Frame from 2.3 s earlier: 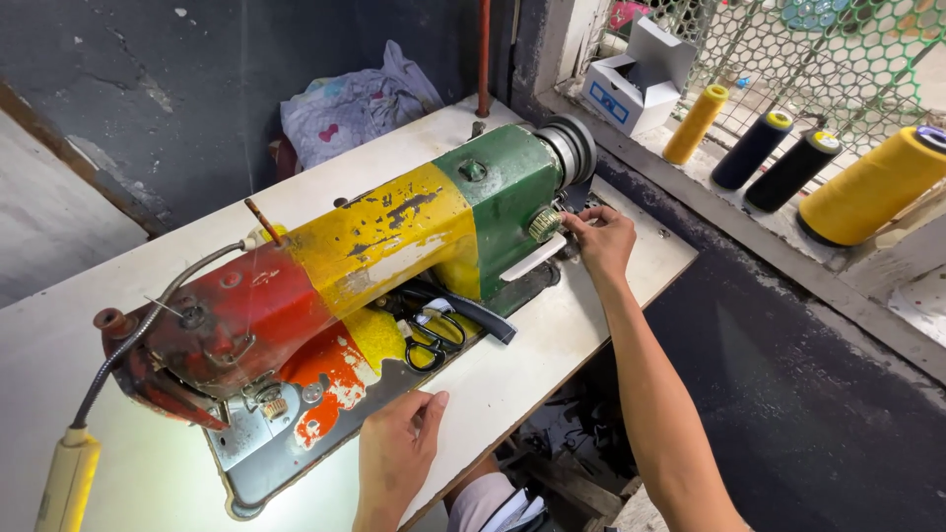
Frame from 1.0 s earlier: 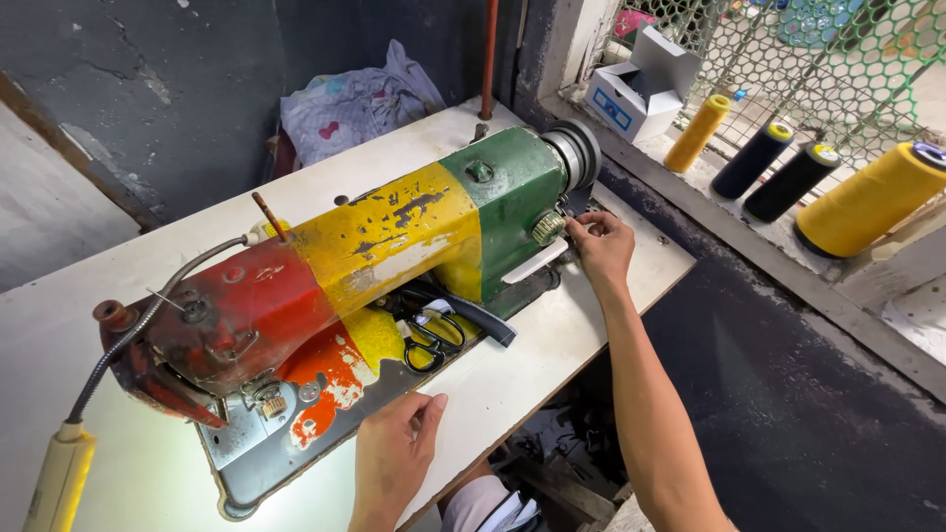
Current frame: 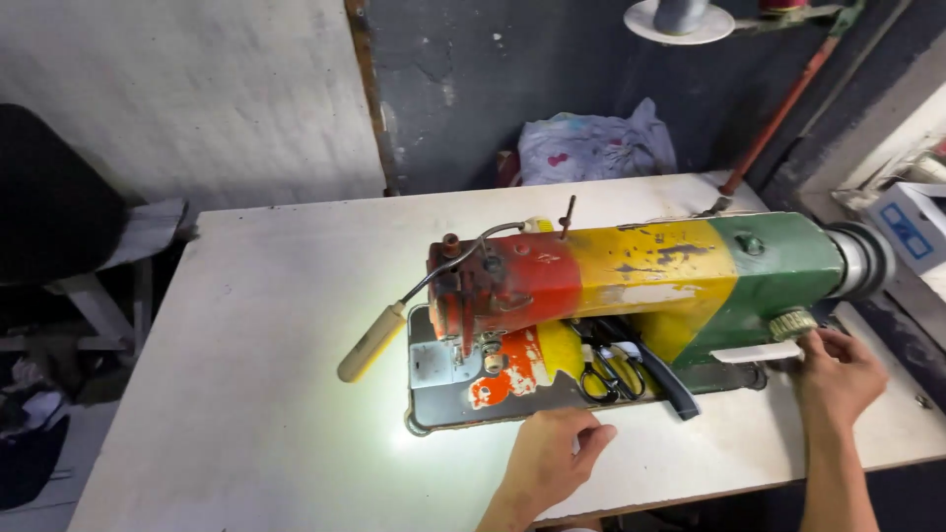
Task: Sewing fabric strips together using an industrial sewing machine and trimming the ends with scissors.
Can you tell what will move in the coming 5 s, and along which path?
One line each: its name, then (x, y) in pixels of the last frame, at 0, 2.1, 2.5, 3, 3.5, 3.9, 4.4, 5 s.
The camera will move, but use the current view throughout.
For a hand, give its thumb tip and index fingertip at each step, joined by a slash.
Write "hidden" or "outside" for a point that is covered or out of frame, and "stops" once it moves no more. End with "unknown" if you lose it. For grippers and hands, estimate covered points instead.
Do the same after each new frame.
right hand: (809, 330)/(812, 332) (836, 326)/(846, 320) (816, 321)/(819, 318) (813, 317)/(813, 326) (813, 318)/(813, 328) (813, 324)/(815, 326) stops

